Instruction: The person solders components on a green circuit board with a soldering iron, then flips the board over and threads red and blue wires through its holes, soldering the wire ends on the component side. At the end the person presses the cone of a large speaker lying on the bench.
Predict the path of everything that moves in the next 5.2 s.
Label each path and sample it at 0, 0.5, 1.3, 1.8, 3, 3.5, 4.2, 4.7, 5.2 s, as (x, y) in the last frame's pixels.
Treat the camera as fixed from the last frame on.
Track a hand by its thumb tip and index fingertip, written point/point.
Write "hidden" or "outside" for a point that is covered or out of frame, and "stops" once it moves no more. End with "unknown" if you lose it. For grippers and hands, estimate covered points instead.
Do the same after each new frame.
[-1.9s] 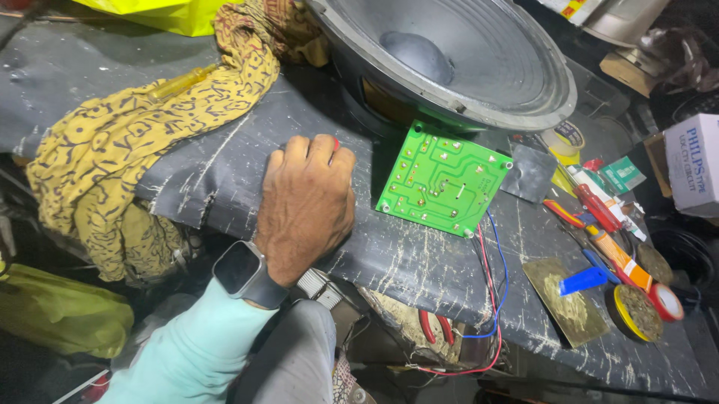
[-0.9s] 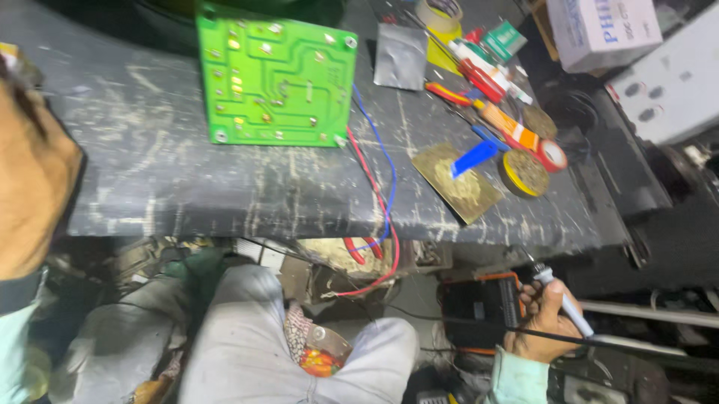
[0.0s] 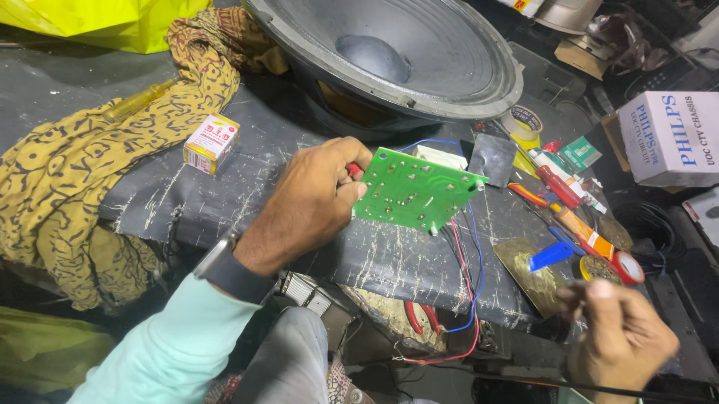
green circuit board: (418, 189) (439, 246) (406, 248) (375, 232) (386, 219) (408, 262) (408, 262) (368, 229) (372, 230)
red, blue and black wires: (474, 286) (485, 223) (441, 237) (402, 215) (396, 242) (444, 244) (360, 275) (64, 264) (137, 273)
left hand: (360, 185)/(363, 167) (352, 243)/(380, 223) (345, 236)/(352, 228) (315, 226)/(324, 212) (349, 186)/(386, 140) (399, 254)/(440, 204) (347, 176)/(348, 182) (142, 177)/(208, 189) (140, 236)/(183, 259)
right hand: (603, 287)/(583, 293) (506, 265)/(506, 233) (455, 296)/(450, 276) (435, 274)/(430, 254) (424, 285)/(453, 220) (463, 257)/(496, 218) (448, 277)/(461, 243) (429, 262)/(440, 226) (426, 252)/(435, 223)

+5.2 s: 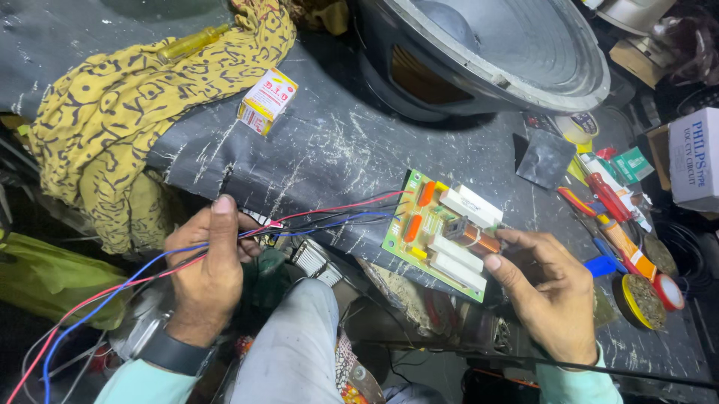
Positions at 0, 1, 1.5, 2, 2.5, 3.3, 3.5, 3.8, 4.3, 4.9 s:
green circuit board: (446, 233) (449, 226) (432, 215) (432, 215) (431, 219) (433, 221) (433, 229) (443, 235) (472, 216) (448, 204)
red, blue and black wires: (225, 240) (378, 230) (390, 228) (372, 231) (327, 272) (342, 276) (382, 232) (363, 271) (329, 340) (406, 227)
left hand: (225, 204)/(255, 231) (388, 279)/(381, 241) (379, 267)/(379, 231) (360, 274)/(363, 242) (293, 297)/(294, 288) (289, 336)/(283, 301) (388, 296)/(393, 260) (406, 284)/(414, 246) (445, 268)/(429, 214) (408, 245)/(410, 199)
right hand: (489, 261)/(500, 234) (495, 230)/(506, 199) (523, 216)/(534, 191) (425, 278)/(471, 202) (441, 261)/(471, 198) (429, 279)/(494, 190) (431, 286)/(500, 195) (441, 283)/(528, 209) (486, 266)/(554, 193) (474, 248)/(526, 188)

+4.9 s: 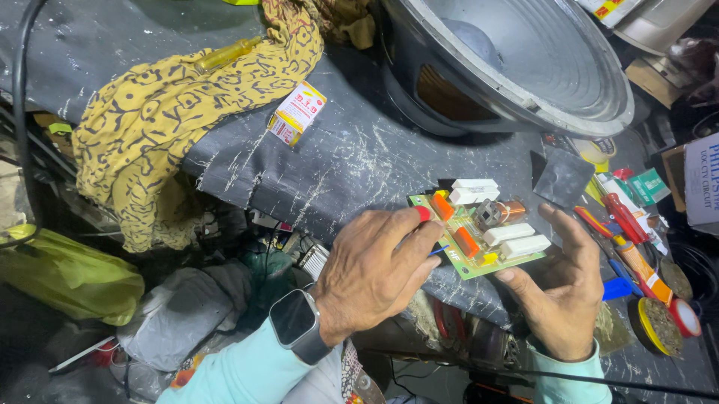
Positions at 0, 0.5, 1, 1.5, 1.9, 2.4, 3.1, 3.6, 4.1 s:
green circuit board: (477, 228) (467, 253) (539, 234) (513, 217) (509, 220) (488, 238) (470, 256) stops
red, blue and black wires: (436, 251) (401, 267) (370, 280) (343, 291) (361, 276) (262, 280) (420, 290) (429, 265) (424, 274)
left hand: (433, 267)/(439, 222) (407, 284)/(426, 252) (471, 224)/(475, 215) (450, 200)/(452, 200) (444, 207)/(448, 205) (432, 281)/(440, 266) (430, 306)/(419, 278) (435, 279)/(425, 253) (439, 273)/(421, 240)
right hand: (498, 272)/(555, 214) (489, 303)/(562, 247) (595, 290)/(619, 241) (551, 263)/(558, 231) (535, 255)/(542, 227) (529, 246)/(533, 218) (556, 240)/(559, 226) (470, 296)/(490, 263) (467, 299)/(487, 270)

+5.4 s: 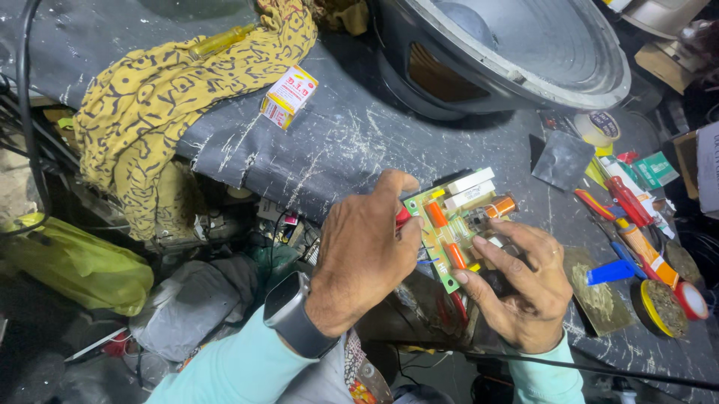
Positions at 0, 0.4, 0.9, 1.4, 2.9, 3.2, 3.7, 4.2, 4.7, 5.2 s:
red, blue and black wires: (421, 256) (425, 246) (431, 250) (436, 248) (439, 259) (432, 257) (431, 260) (421, 266) (397, 301) (364, 272)
left hand: (412, 221)/(407, 185) (418, 235)/(413, 205) (436, 269)/(423, 227) (432, 265)/(419, 241) (431, 275)/(416, 280) (424, 276)/(411, 272) (422, 277)/(410, 273) (410, 279)/(404, 275) (377, 306)/(371, 304) (285, 293)/(285, 292)
right hand: (459, 273)/(481, 241) (463, 271)/(484, 239) (464, 272)/(485, 237) (467, 274)/(488, 240) (547, 268)/(550, 243) (529, 261)/(540, 242) (501, 276)/(531, 226) (470, 287)/(511, 219) (468, 291)/(506, 228) (471, 284)/(508, 221)

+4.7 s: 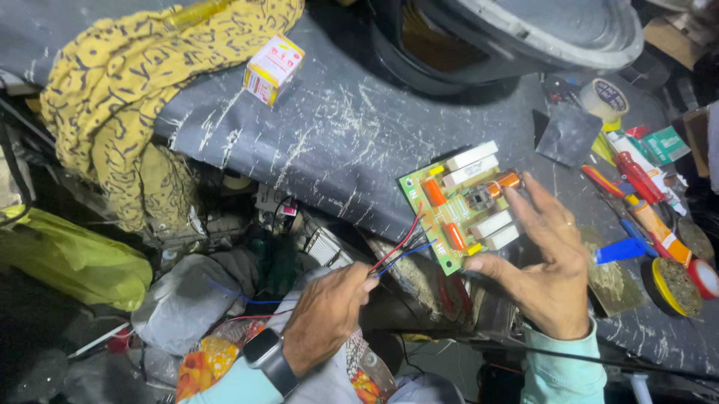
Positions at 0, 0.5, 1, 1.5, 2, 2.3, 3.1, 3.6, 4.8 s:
green circuit board: (461, 208) (463, 200) (457, 188) (453, 183) (450, 170) (448, 164) (449, 163) (473, 157) (469, 165)
red, blue and black wires: (380, 266) (349, 244) (342, 233) (342, 233) (342, 233) (347, 216) (346, 230) (354, 224) (357, 225)
left hand: (369, 285)/(363, 283) (275, 277)/(276, 277) (242, 293)/(236, 277) (390, 145)/(399, 106) (399, 118)/(390, 126) (408, 152)/(382, 140) (404, 190)/(381, 140) (403, 203)/(398, 141) (404, 211)/(405, 148)
right hand: (467, 265)/(508, 193) (471, 257)/(510, 185) (464, 243)/(501, 171) (457, 246)/(499, 166) (444, 253)/(539, 141) (431, 245)/(527, 147) (441, 238)/(536, 146) (443, 247)/(588, 157) (447, 256)/(595, 156)

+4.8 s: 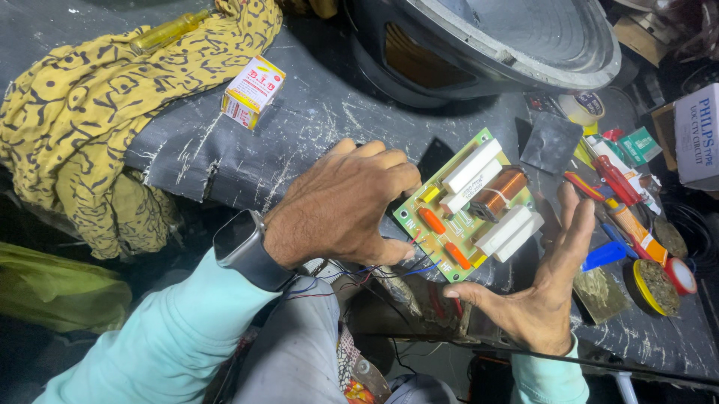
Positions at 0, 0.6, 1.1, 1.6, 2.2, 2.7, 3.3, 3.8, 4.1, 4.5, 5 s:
green circuit board: (469, 208) (463, 216) (460, 217) (461, 212) (473, 215) (535, 208) (551, 207) (563, 198) (556, 199) (548, 192) (514, 191)
red, blue and black wires: (359, 278) (354, 288) (353, 290) (352, 285) (343, 295) (388, 329) (455, 307) (474, 297) (476, 290) (462, 297) (422, 292)
left hand: (405, 257)/(403, 192) (406, 259)/(398, 202) (406, 260)/(399, 201) (405, 255)/(395, 197) (406, 259)/(410, 206) (458, 247)/(478, 185) (476, 240)/(492, 192) (502, 233)/(522, 183) (497, 229)/(516, 180) (499, 233)/(517, 175) (471, 233)/(489, 157)
right hand: (448, 296)/(593, 202) (444, 299)/(579, 207) (445, 300)/(567, 203) (445, 296)/(565, 199) (446, 299)/(588, 208) (484, 279)/(672, 203) (607, 279)/(623, 200) (583, 267)/(625, 197) (580, 259)/(625, 205) (576, 252)/(617, 193) (523, 245)/(560, 186)

